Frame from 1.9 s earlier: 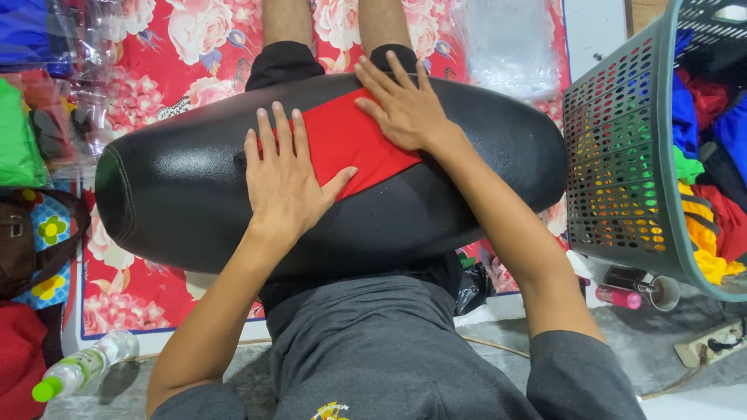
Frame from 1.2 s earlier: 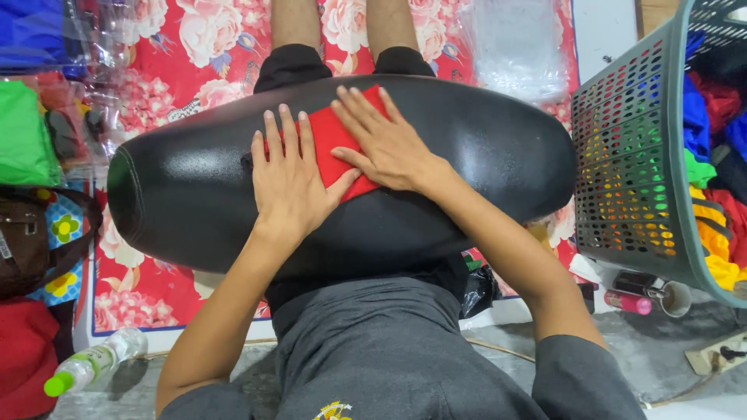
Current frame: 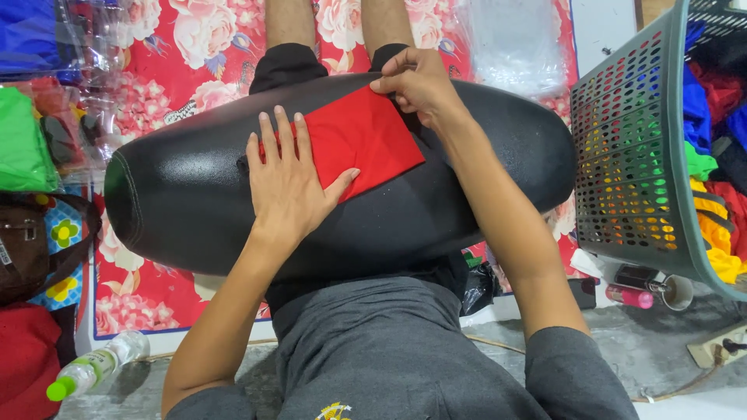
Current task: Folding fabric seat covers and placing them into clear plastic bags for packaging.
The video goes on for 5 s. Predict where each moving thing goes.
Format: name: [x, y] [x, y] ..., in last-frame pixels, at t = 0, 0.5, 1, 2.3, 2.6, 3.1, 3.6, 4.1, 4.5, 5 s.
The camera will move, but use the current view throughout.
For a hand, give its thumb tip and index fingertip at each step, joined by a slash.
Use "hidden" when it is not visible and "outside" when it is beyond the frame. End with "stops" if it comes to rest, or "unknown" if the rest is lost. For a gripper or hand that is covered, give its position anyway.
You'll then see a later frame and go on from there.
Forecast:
red fabric seat cover: [345, 142] [344, 144] [344, 144] [340, 148] [329, 154] [321, 154] [334, 141] [386, 108] [374, 140] [373, 153]
left hand: [355, 168]/[296, 113] [354, 168]/[296, 115] [354, 168]/[297, 116] [351, 165]/[295, 113] [313, 152]/[276, 114] [284, 170]/[238, 149] [283, 165]/[256, 147] [429, 225]/[441, 212] [412, 215]/[427, 211] [393, 239]/[404, 231]
right hand: [374, 85]/[388, 73] [362, 81]/[379, 79] [373, 91]/[384, 78] [336, 144]/[326, 99] [341, 141]/[333, 92] [338, 139]/[334, 89] [353, 127]/[365, 118] [476, 165]/[400, 150] [433, 206]/[414, 196] [421, 212]/[406, 195]

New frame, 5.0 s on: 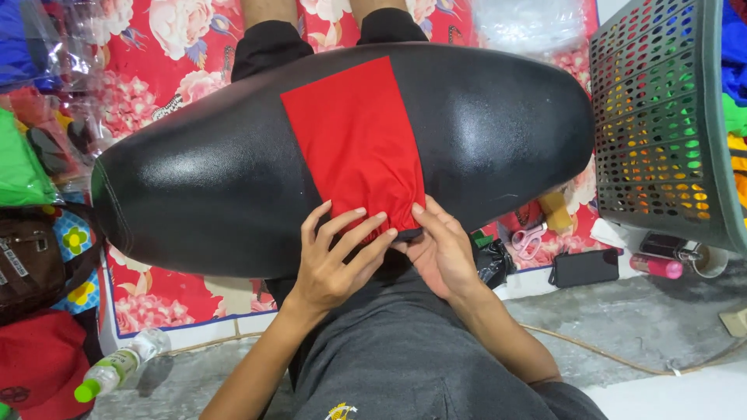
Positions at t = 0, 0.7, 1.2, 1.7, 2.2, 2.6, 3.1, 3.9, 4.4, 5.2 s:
red fabric seat cover: [357, 145] [352, 136] [352, 143] [354, 144] [351, 143] [352, 152] [344, 165] [358, 156] stops
left hand: [383, 238]/[393, 231] [381, 248]/[389, 243] [380, 259]/[396, 242] [390, 196]/[350, 135] [389, 200]/[346, 140] [410, 159]/[408, 104] [386, 120]/[403, 74] [290, 39]/[288, 14] [315, 64]/[309, 45] [318, 67]/[311, 45]
right hand: [414, 205]/[398, 187] [350, 214]/[330, 176] [352, 204]/[345, 143] [361, 187]/[357, 137] [357, 188]/[356, 134] [358, 188]/[357, 141] [357, 185]/[361, 133] outside [529, 35]/outside [543, 6]/[543, 12]

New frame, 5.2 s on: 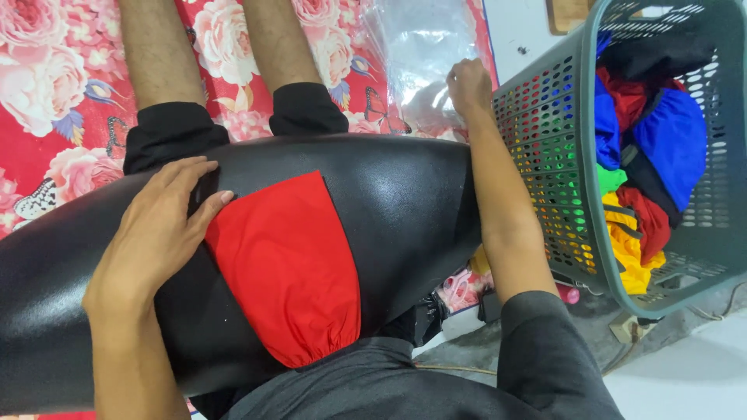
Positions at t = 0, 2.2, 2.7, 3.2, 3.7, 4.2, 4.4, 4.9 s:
clear plastic bag: [426, 64] [365, 311] [142, 399] [63, 392] [73, 387] [56, 382] [56, 383] [47, 393]
left hand: [225, 196]/[215, 165] [191, 315]/[233, 261] outside outside outside [176, 404]/[163, 380] [179, 398]/[158, 374] [163, 403]/[156, 395]
right hand: [452, 75]/[452, 80] [153, 186]/[188, 124] [228, 366]/[206, 340] [239, 383]/[232, 333] [221, 361]/[224, 330] [217, 361]/[226, 315] [224, 363]/[229, 315] [215, 368]/[223, 321]

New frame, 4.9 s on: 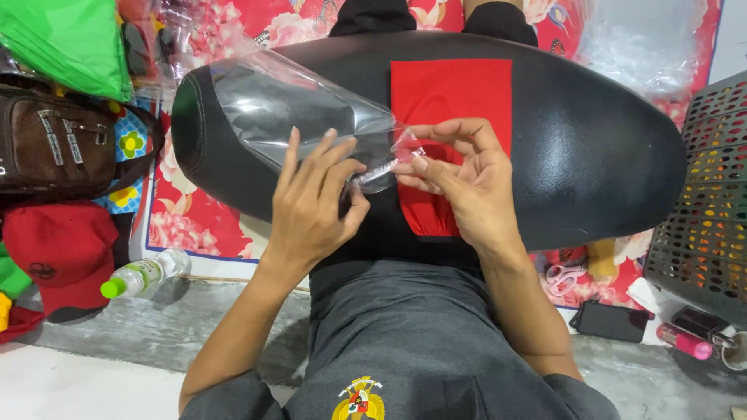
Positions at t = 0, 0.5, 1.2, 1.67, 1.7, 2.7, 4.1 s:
clear plastic bag: [306, 117] [297, 88] [306, 91] [290, 45] [287, 48] [308, 138] [306, 109]
left hand: [354, 183]/[361, 166] [298, 137]/[307, 124] [303, 110]/[291, 86] [237, 58]/[132, 24] [233, 60]/[126, 29] [307, 213]/[288, 164] [355, 184]/[346, 172]
right hand: [418, 160]/[435, 128] [493, 185]/[520, 169] [460, 275]/[464, 276] [370, 240]/[370, 175] [366, 229]/[367, 160] [376, 57]/[385, 53] [505, 151]/[518, 137]

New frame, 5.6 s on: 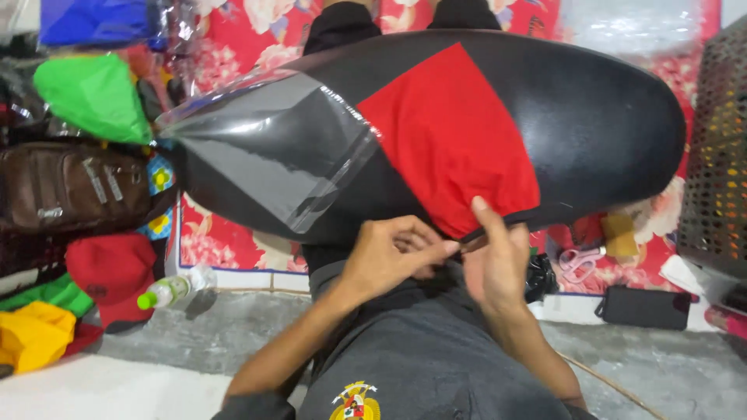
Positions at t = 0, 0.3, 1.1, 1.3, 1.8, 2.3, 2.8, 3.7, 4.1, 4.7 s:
red fabric seat cover: [453, 142] [463, 143] [506, 173] [492, 194] [403, 240] [396, 184] [383, 186] [372, 194] [369, 192] [382, 174]
clear plastic bag: [274, 146] [263, 135] [255, 137] [252, 138] [250, 138] [237, 141] [247, 143] [253, 139] [263, 138] [260, 128]
left hand: [453, 252]/[441, 245] [327, 209]/[324, 169] [302, 217]/[304, 163] [294, 199]/[299, 166] [276, 169]/[280, 153] [279, 190]/[289, 162] [270, 196]/[250, 181] [268, 201]/[249, 203] [304, 182]/[286, 174] [306, 199]/[290, 205]
right hand: [478, 188]/[489, 178] [499, 194]/[521, 171] [565, 231]/[573, 213] [555, 244]/[559, 228] [466, 245]/[467, 226] [458, 215]/[461, 199] [437, 215]/[443, 198] [435, 223]/[433, 209] [431, 221]/[427, 202] [439, 214]/[463, 214]

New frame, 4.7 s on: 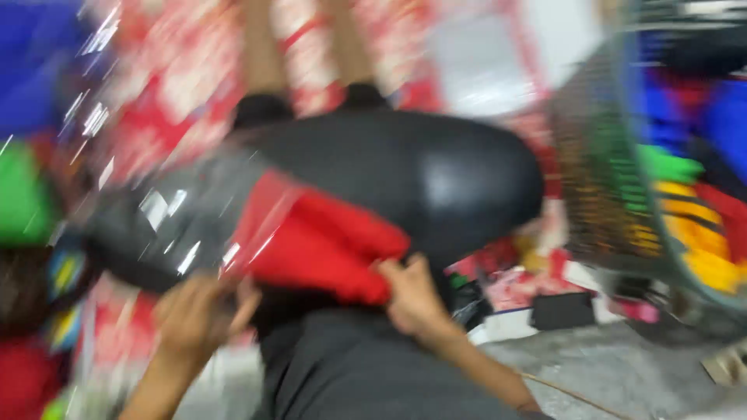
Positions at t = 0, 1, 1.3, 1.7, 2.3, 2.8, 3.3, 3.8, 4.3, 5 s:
red fabric seat cover: [315, 239] [313, 242] [312, 240] [294, 237] [272, 251] [263, 241] [252, 245] [236, 238] [238, 233] [232, 229]
clear plastic bag: [187, 222] [167, 246] [163, 244] [145, 246] [145, 242] [141, 245] [149, 248] [128, 255] [157, 242] [186, 228]
left hand: [245, 279]/[230, 289] [239, 297]/[234, 306] [237, 297]/[232, 306] [241, 293]/[233, 302] [257, 257]/[237, 193] [291, 274]/[246, 203] [291, 290]/[260, 224] [244, 281]/[218, 238] [227, 289]/[189, 278] [245, 271]/[243, 270]
right hand: [375, 262]/[396, 257] [366, 270]/[366, 248] [367, 273]/[368, 252] [349, 267]/[348, 248] [333, 262]/[329, 250] [321, 258]/[314, 250] [307, 263]/[299, 248] [305, 248]/[303, 226] [295, 248]/[294, 227] [287, 250]/[281, 224]

